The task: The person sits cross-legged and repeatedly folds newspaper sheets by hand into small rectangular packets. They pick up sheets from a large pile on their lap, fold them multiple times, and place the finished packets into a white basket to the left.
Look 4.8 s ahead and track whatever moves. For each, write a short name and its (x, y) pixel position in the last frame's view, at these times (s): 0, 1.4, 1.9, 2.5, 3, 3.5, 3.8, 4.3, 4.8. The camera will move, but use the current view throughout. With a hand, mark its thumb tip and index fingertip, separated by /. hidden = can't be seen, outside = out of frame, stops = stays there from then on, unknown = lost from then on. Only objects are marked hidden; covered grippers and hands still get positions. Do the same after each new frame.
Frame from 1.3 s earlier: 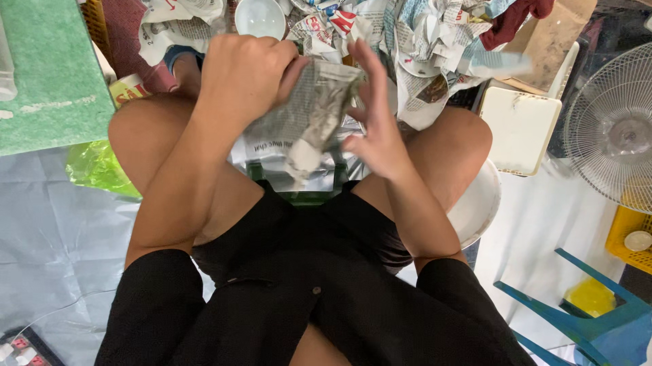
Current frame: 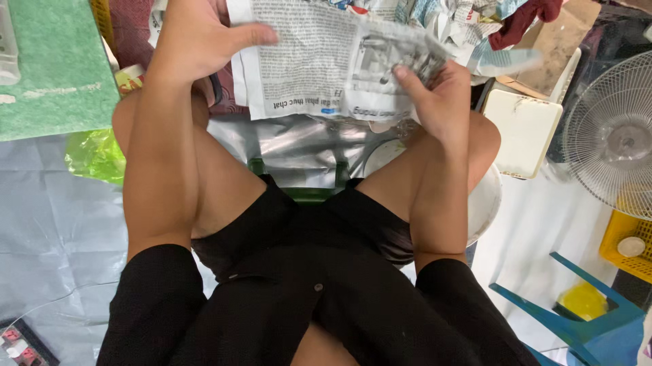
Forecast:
newspaper sheet: (336, 63) (333, 48) (315, 62) (303, 105) (328, 87) (345, 108) (349, 108) (347, 69) (340, 76)
left hand: (272, 33)/(263, 20) outside outside (324, 57)/(312, 52) (267, 7)/(238, 15) (343, 81)/(327, 75) (298, 43)/(284, 40) (327, 42)/(328, 35) (308, 39)/(309, 47)
right hand: (400, 70)/(406, 56) (398, 71)/(418, 47) (377, 81)/(389, 70) (370, 79)/(369, 73) (398, 71)/(396, 67) (424, 56)/(416, 57) (432, 59)/(425, 57) (373, 75)/(393, 38) (398, 59)/(396, 37)

